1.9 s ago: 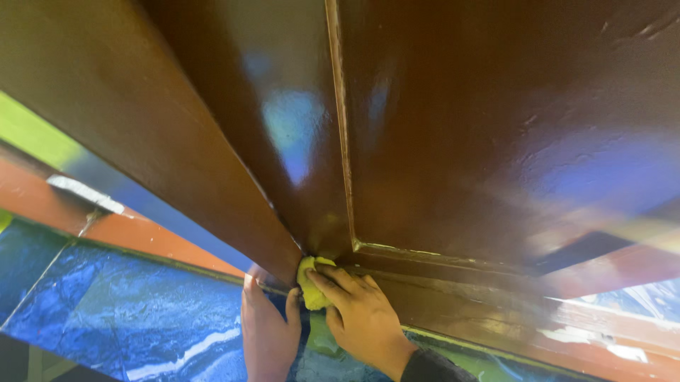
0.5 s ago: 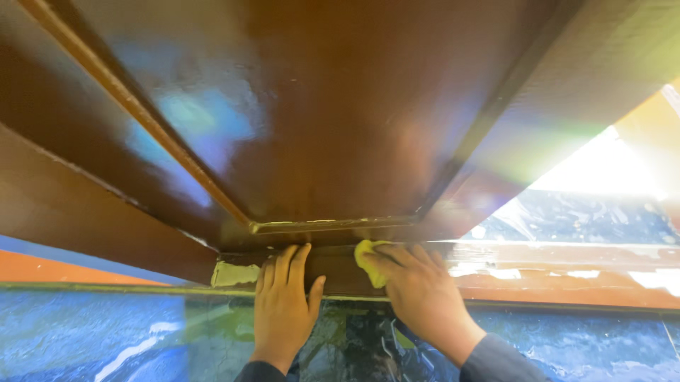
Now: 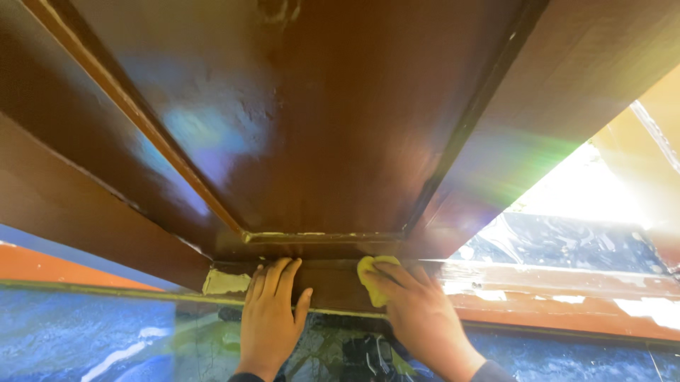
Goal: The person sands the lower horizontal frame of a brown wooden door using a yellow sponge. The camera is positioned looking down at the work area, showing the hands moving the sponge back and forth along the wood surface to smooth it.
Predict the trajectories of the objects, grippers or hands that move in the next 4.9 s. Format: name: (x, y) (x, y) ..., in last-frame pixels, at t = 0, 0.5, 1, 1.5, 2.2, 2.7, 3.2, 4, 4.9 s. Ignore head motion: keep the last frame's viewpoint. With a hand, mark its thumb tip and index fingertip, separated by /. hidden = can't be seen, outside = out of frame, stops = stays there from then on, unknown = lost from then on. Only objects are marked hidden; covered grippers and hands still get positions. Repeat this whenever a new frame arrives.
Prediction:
yellow sponge: (375, 276) (388, 275) (405, 276) (499, 241) (480, 265) (359, 289) (344, 286) (412, 290) (426, 315)
brown wooden panelled shutter: (329, 122) (329, 122) (329, 122) (329, 122) (340, 123) (316, 124) stops
left hand: (307, 288)/(293, 259) (305, 286)/(294, 260) (303, 286)/(293, 261) (299, 286)/(283, 257) (300, 286)/(282, 258) (274, 281)/(242, 255) (305, 303)/(297, 275) (298, 301)/(294, 274) (291, 291)/(264, 261)
right hand: (395, 299)/(368, 267) (404, 301)/(382, 269) (422, 308)/(397, 277) (505, 259)/(500, 227) (476, 272)/(474, 246) (372, 312)/(379, 274) (369, 299)/(353, 271) (421, 315)/(414, 274) (447, 339)/(422, 300)

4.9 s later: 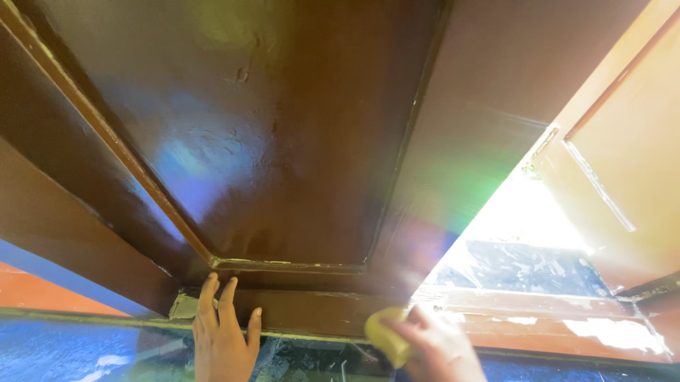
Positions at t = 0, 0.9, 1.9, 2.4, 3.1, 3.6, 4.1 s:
yellow sponge: (388, 333) (446, 322) (467, 328) (463, 330) (447, 341) (408, 335) (405, 357)
brown wooden panelled shutter: (282, 138) (277, 137) (261, 129) (253, 125) (263, 130) stops
left hand: (256, 311)/(230, 279) (256, 308)/(225, 274) (253, 307)/(241, 276) (272, 288)/(265, 253) (288, 316)/(267, 275) (283, 313)/(274, 286) (285, 313)/(277, 285)
right hand: (407, 357)/(384, 318) (456, 342)/(451, 310) (468, 353)/(468, 311) (467, 354)/(462, 310) (466, 369)/(456, 319) (419, 365)/(405, 316) outside/(402, 338)

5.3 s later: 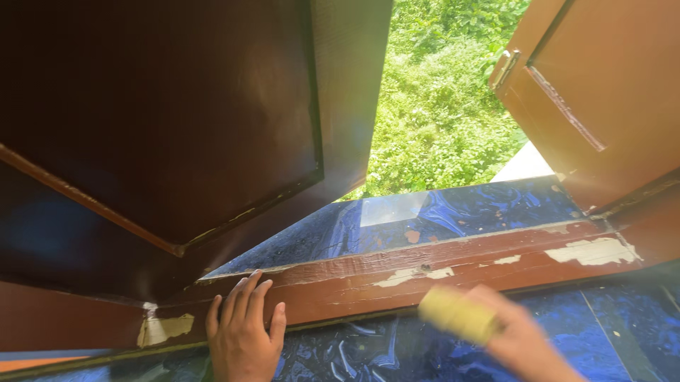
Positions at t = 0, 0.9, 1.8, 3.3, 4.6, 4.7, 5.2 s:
yellow sponge: (458, 314) (440, 277) (433, 262) (441, 254) stops
left hand: (279, 304)/(264, 280) (282, 302)/(268, 280) (282, 303)/(267, 279) (307, 312)/(285, 277) stops
right hand: (467, 328)/(457, 308) (428, 298)/(430, 248) (432, 271)/(424, 255) (429, 256)/(429, 247) (424, 259)/(426, 251) (423, 260)/(425, 252) (430, 264)/(431, 257)

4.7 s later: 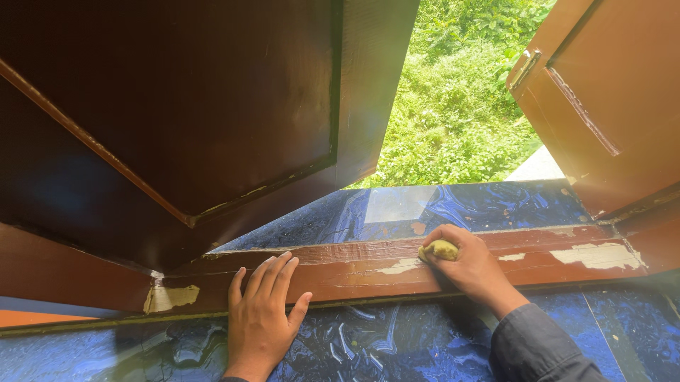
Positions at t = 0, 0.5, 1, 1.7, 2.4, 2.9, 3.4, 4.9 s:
yellow sponge: (440, 250) (444, 253) (442, 249) (432, 248) (441, 252) (436, 247) (436, 249) (475, 231)
left hand: (309, 294)/(292, 259) (311, 294)/(292, 260) (310, 294)/(291, 259) (308, 293)/(292, 259) (308, 293)/(292, 259) (309, 293)/(293, 259) (309, 292)/(292, 258) (427, 259)/(409, 231)
right hand: (426, 255)/(428, 248) (433, 260)/(435, 253) (428, 257)/(430, 252) (431, 260)/(427, 246) (428, 260)/(427, 255) (430, 258)/(422, 253) (432, 257)/(427, 245) (466, 231)/(462, 223)

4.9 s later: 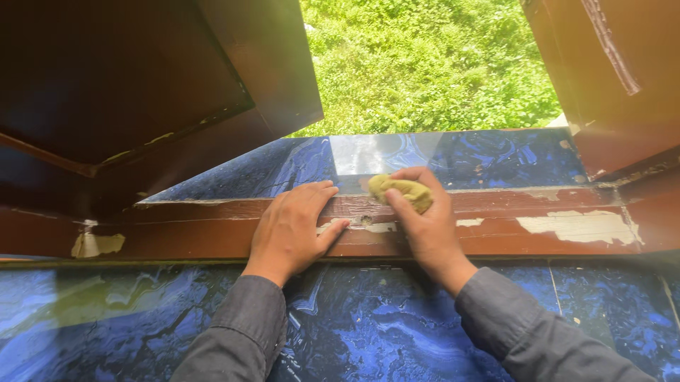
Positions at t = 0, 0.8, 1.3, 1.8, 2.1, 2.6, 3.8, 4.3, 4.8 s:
yellow sponge: (402, 193) (411, 182) stops
left hand: (345, 220)/(333, 188) (339, 221)/(354, 218) (344, 221)/(355, 220) (339, 223)/(355, 220) (337, 213)/(353, 198) (344, 226)/(353, 219) (347, 208)/(358, 213) (331, 222)/(350, 191) (360, 238)/(352, 189)
right hand: (389, 193)/(391, 183) (424, 177)/(409, 165) stops

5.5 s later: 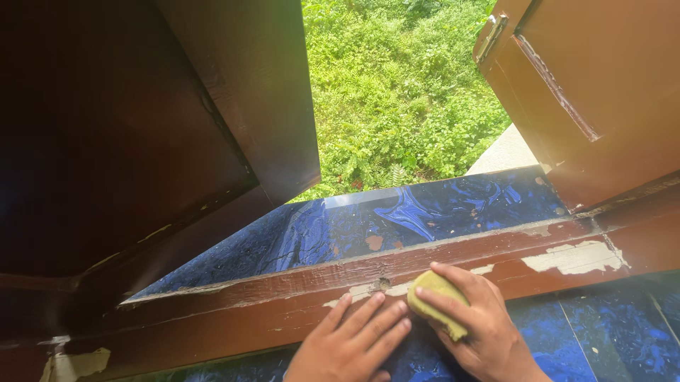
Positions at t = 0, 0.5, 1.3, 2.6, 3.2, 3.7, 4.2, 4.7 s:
yellow sponge: (437, 301) (410, 319) (493, 291) (507, 297) (518, 272) (496, 264) (531, 277) (495, 259)
left hand: (390, 378)/(406, 319) (355, 333)/(337, 268) (351, 339)/(332, 272) (348, 327)/(327, 270) (358, 335)/(337, 280) (352, 337)/(332, 278) (355, 335)/(331, 281) (356, 331)/(333, 276)
right hand: (440, 320)/(426, 286) (418, 348)/(398, 308) (492, 308)/(485, 274) (506, 312)/(508, 277) (528, 294)/(515, 257) (495, 287)/(495, 252) (521, 296)/(529, 260) (492, 276)/(486, 245)

